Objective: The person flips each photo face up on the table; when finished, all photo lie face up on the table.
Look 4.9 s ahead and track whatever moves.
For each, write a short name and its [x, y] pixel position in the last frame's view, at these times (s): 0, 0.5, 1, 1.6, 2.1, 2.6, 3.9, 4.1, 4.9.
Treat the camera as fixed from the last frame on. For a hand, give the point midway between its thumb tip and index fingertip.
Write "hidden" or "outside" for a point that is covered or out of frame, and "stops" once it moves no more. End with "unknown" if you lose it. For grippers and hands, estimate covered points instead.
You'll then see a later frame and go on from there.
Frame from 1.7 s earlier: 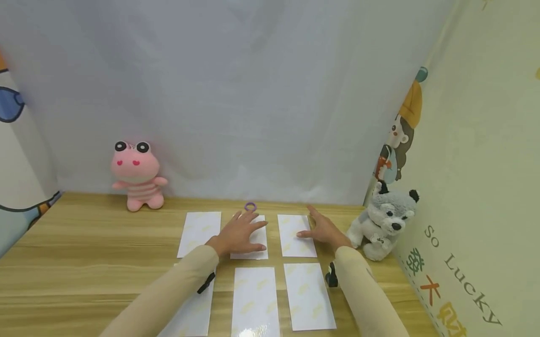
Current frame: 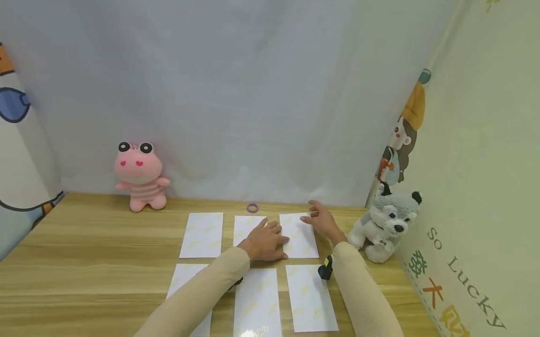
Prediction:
forest waterfall photo with white back: [299, 236] [299, 234] [300, 234] [302, 228] [302, 222] [304, 218] [298, 225] [296, 224] [297, 217]
left hand: [284, 243] [284, 244] [284, 244] [295, 240] [303, 236] [301, 227] [292, 219] [291, 216] [289, 210]
right hand: [300, 208] [301, 211] [301, 212] [305, 205] [307, 200] [306, 198] [302, 193] [302, 193] [302, 205]

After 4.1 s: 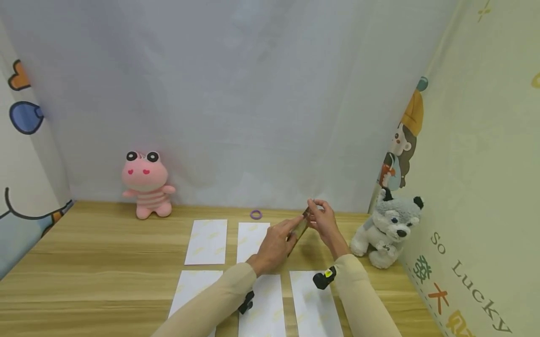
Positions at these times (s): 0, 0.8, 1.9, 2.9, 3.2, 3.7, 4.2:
forest waterfall photo with white back: [300, 229] [300, 223] [297, 227] [295, 240] [296, 240] [295, 233] [298, 234]
left hand: [294, 222] [292, 216] [287, 212] [287, 217] stops
right hand: [304, 199] [305, 210] [304, 217] [301, 216] [301, 214] [306, 219] [307, 230]

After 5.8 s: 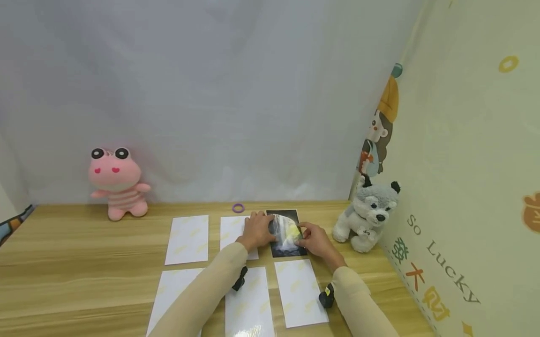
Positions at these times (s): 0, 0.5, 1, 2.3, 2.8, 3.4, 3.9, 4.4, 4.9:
left hand: [273, 225] [274, 226] [274, 230] [233, 240] [228, 247] stops
right hand: [292, 230] [293, 228] [292, 229] [263, 216] [250, 219] [245, 215] [245, 207] [244, 213] [245, 213]

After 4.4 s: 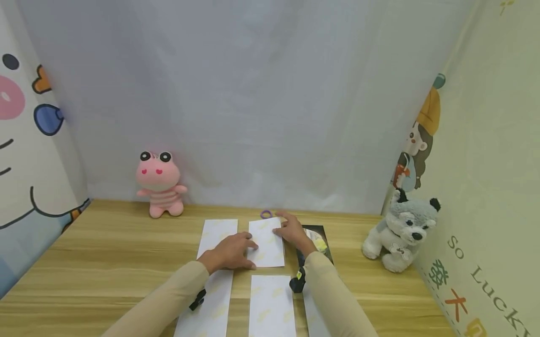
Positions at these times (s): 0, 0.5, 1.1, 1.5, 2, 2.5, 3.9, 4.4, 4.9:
woman's portrait photo with white back: [267, 242] [267, 242] [267, 239] [269, 234] [271, 228] [273, 226] [273, 229] [271, 221] [269, 220]
left hand: [254, 253] [254, 253] [257, 245] [268, 242] [274, 239] [274, 236] [269, 223] [265, 213] [264, 209]
right hand: [271, 219] [272, 219] [274, 213] [277, 210] [278, 207] [278, 207] [279, 201] [279, 203] [279, 207]

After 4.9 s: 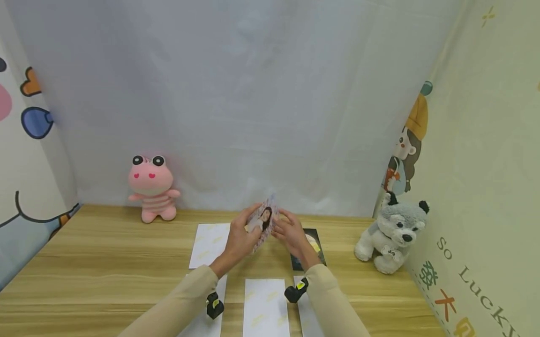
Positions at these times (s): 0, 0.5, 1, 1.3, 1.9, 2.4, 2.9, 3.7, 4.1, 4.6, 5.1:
woman's portrait photo with white back: [262, 223] [263, 224] [266, 226] [267, 231] [265, 238] [263, 239] [259, 233] [260, 238] [261, 244] [264, 247] [264, 250]
left hand: [258, 212] [257, 214] [258, 212] [251, 204] [257, 212] [255, 218] [250, 213] [249, 219] [251, 225] [253, 230] [253, 233]
right hand: [273, 211] [272, 213] [273, 214] [275, 215] [272, 215] [270, 215] [270, 218] [271, 237] [273, 241] [273, 245] [273, 248]

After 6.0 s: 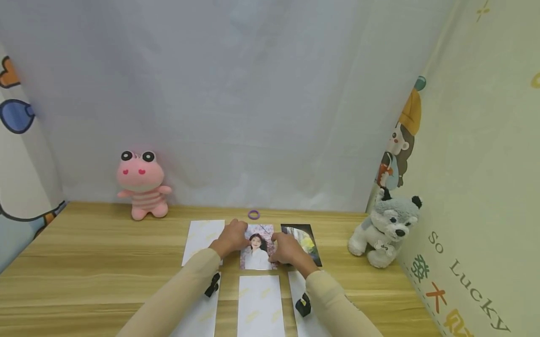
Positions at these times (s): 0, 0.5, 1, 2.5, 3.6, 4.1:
left hand: [246, 236] [241, 226] [211, 229] [199, 247] stops
right hand: [267, 245] [264, 230] [252, 225] [220, 218] [219, 210] [219, 216]

